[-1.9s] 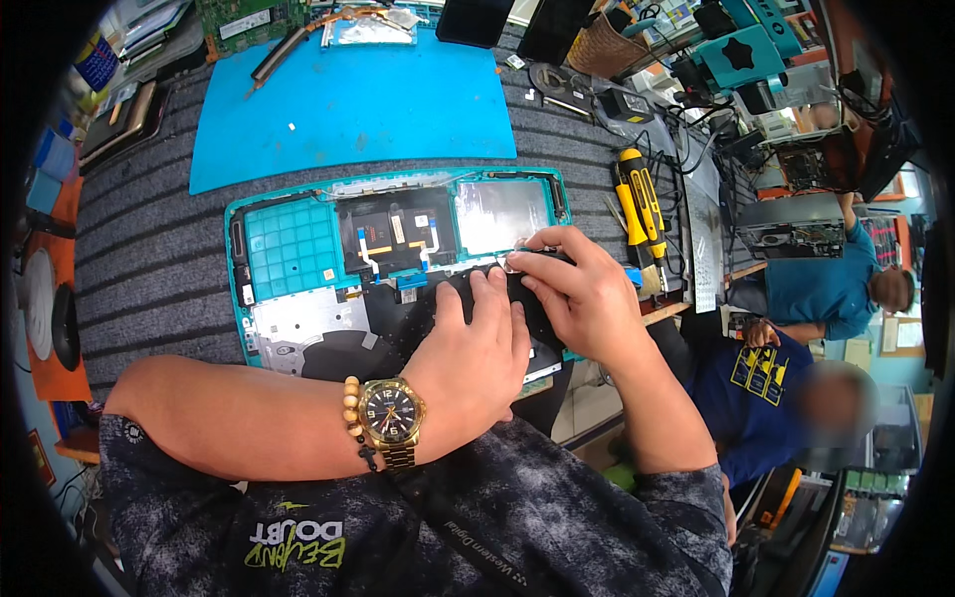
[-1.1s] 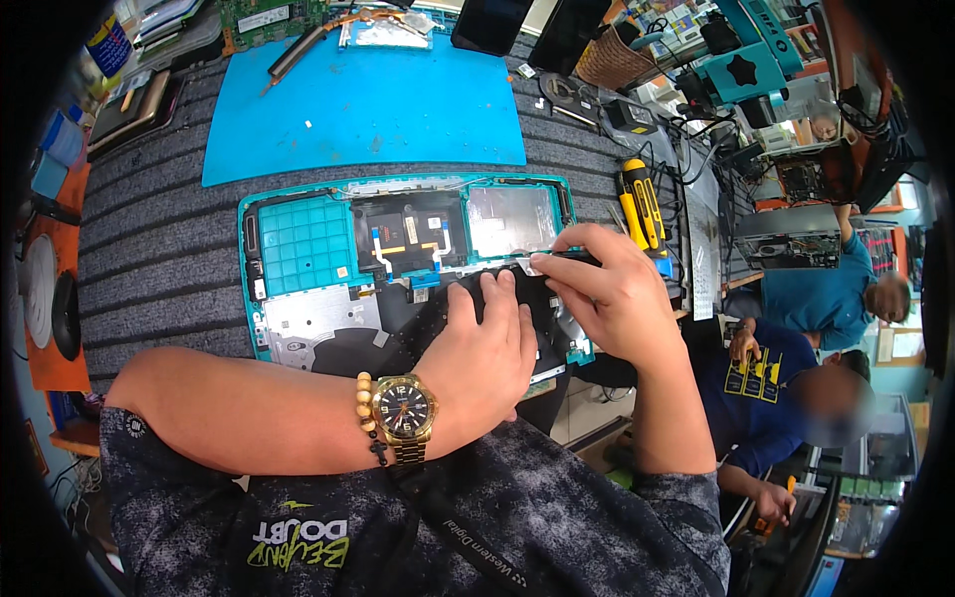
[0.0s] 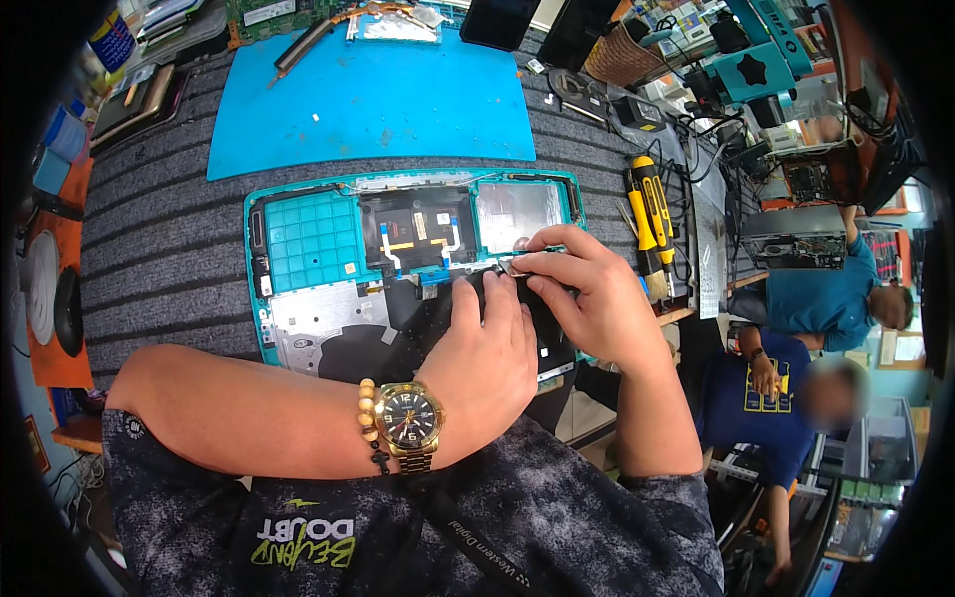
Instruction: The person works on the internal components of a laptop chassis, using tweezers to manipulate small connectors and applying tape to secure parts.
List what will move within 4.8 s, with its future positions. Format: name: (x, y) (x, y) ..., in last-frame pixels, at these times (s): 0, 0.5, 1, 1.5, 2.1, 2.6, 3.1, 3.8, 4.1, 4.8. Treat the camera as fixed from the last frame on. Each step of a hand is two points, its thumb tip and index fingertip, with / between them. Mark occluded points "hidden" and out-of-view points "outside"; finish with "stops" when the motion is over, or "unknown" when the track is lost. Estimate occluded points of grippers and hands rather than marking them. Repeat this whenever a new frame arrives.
black and blue utility knife: hidden (596, 272) (595, 271) (610, 243) (600, 270) (603, 271) (617, 245) (595, 266) stops

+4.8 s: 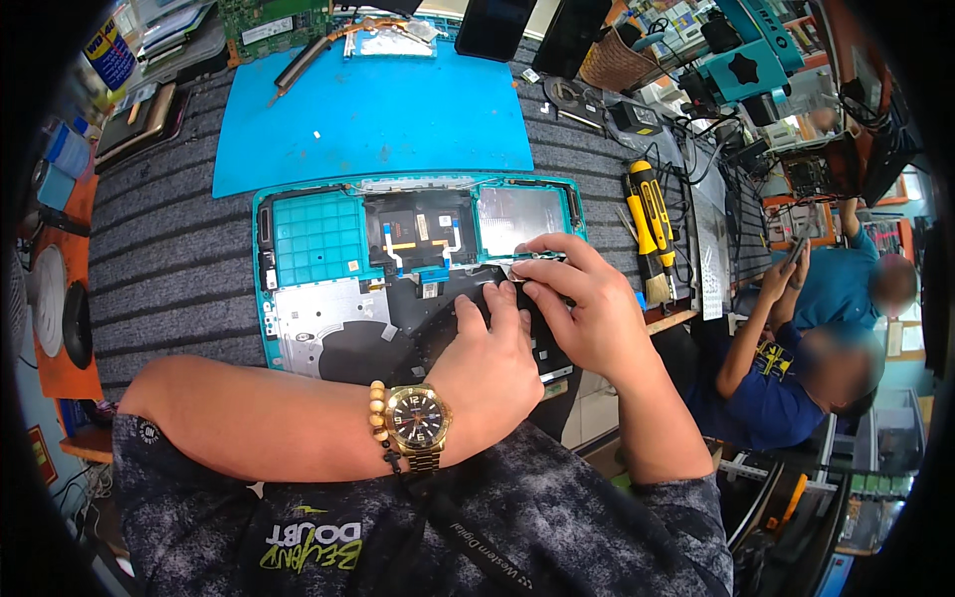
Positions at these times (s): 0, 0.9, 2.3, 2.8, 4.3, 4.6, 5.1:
black and blue utility knife: (594, 278) (601, 277) (583, 280) (584, 284) (584, 269) (591, 265) (591, 257)
left hand: (510, 398)/(509, 314) (506, 366)/(496, 321) (508, 368)/(499, 322) (506, 368)/(498, 338) stops
right hand: (535, 288)/(522, 270) (538, 286)/(528, 271) (509, 291)/(504, 272) (510, 295)/(503, 277) (511, 288)/(504, 267) (513, 293)/(506, 268) (520, 283)/(509, 264)

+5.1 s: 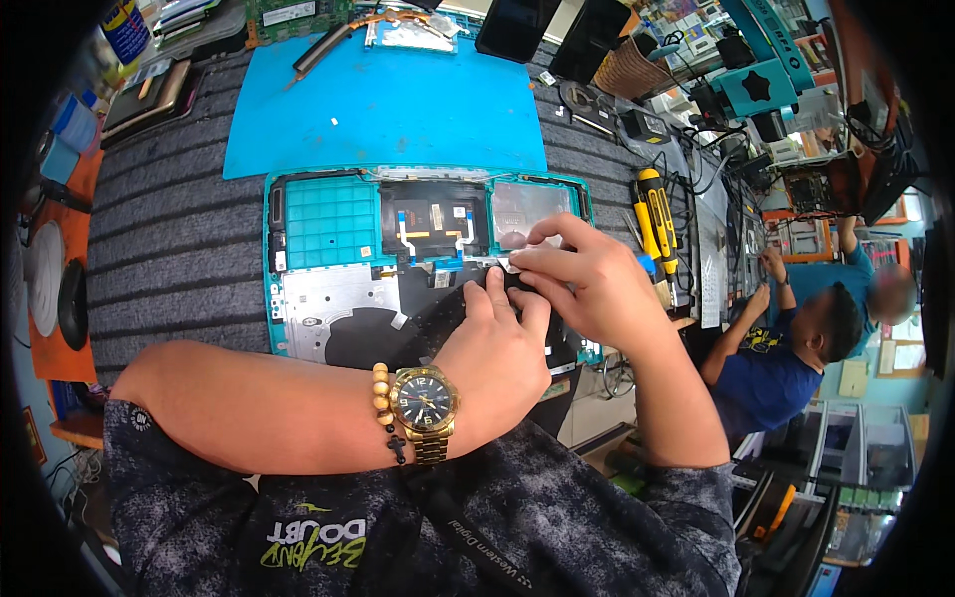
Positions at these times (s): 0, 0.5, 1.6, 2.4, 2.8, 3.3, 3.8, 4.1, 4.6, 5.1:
black and blue utility knife: (600, 260) (596, 266) (592, 276) (594, 266) (604, 252) (613, 237) (621, 225) (631, 233) (642, 257) (642, 257)
left hand: (507, 367)/(498, 337) (508, 366)/(498, 334) (510, 363)/(504, 325) (512, 365)/(500, 338) (508, 363)/(495, 337) (501, 369)/(492, 324) (501, 375)/(514, 301) (509, 368)/(508, 294) (515, 378)/(509, 300) (512, 380)/(515, 304)
right hand: (528, 282)/(519, 262) (525, 280)/(516, 261) (515, 290)/(510, 267) (530, 272)/(510, 249) (523, 147)/(505, 133) (512, 122)/(513, 113) (596, 223)/(609, 187) (608, 221)/(616, 199) (531, 286)/(511, 258) (560, 272)/(559, 248)

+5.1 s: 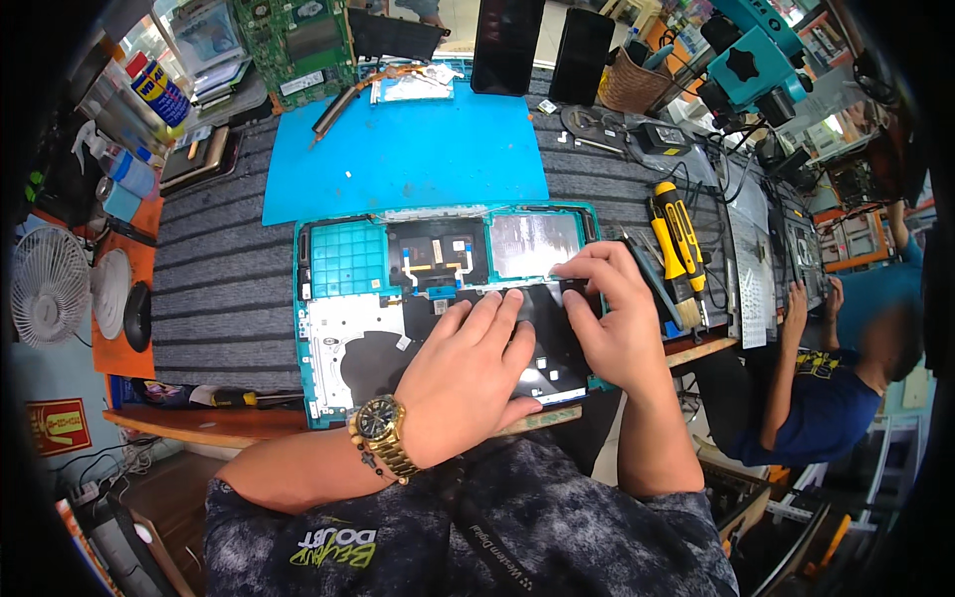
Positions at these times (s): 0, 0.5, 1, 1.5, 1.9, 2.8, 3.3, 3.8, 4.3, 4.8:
metal tweezers: (657, 257) (657, 257) (652, 253) (647, 249) (618, 269) (612, 278) (614, 275) (588, 171) (621, 230) (605, 286)
right hand: (570, 297)/(566, 272) (657, 260)/(663, 245) (724, 211)/(723, 211) (633, 248)/(615, 213) (582, 275)/(575, 262) (576, 288)/(569, 279) (578, 282)/(573, 273) (551, 182)/(547, 171) (573, 234)/(571, 218) (566, 294)/(562, 282)

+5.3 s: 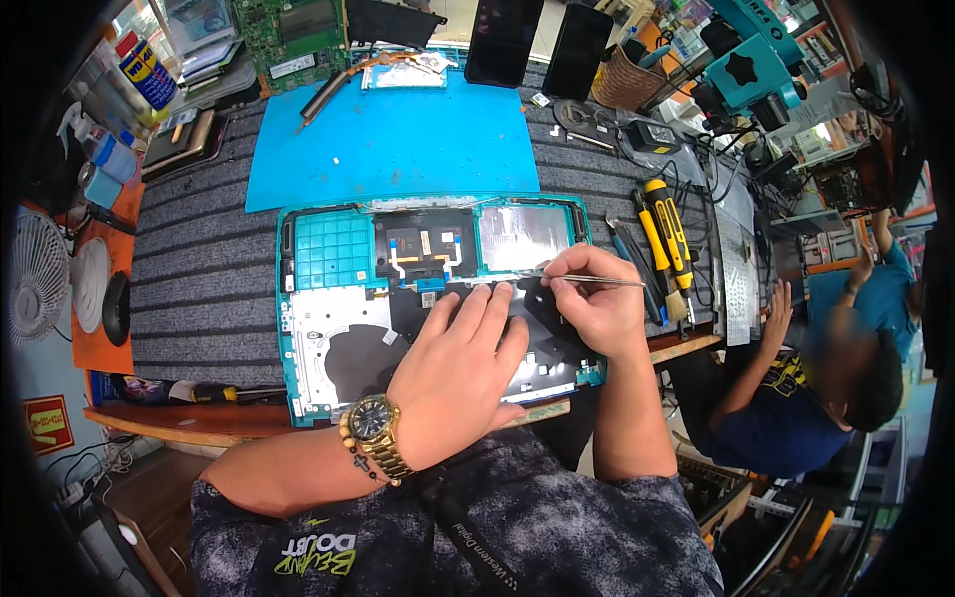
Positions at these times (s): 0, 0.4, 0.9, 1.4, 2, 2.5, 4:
metal tweezers: (591, 279) (591, 279) (590, 278) (613, 222) (613, 198) (580, 278) hidden
right hand: (555, 284)/(550, 276) (554, 282)/(552, 274) (556, 284)/(551, 275) (571, 223)/(568, 213) (577, 200)/(575, 185) (543, 283)/(541, 273) (695, 296)/(709, 245)

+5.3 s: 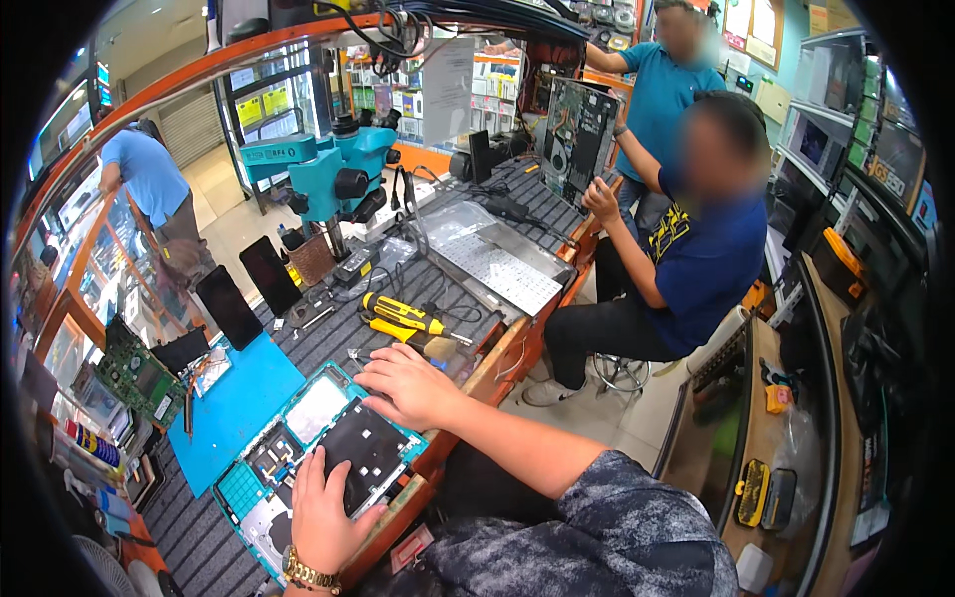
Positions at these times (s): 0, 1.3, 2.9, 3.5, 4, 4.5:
left hand: (380, 511)/(342, 467) (325, 509)/(288, 474) (323, 523)/(302, 491) (322, 516)/(305, 489) (311, 518)/(295, 494) (314, 514)/(302, 489)
right hand: (366, 404)/(359, 379) (361, 451)/(330, 431) (356, 486)/(320, 450) (386, 465)/(355, 435) (385, 377)/(379, 356) (396, 353)/(396, 332)

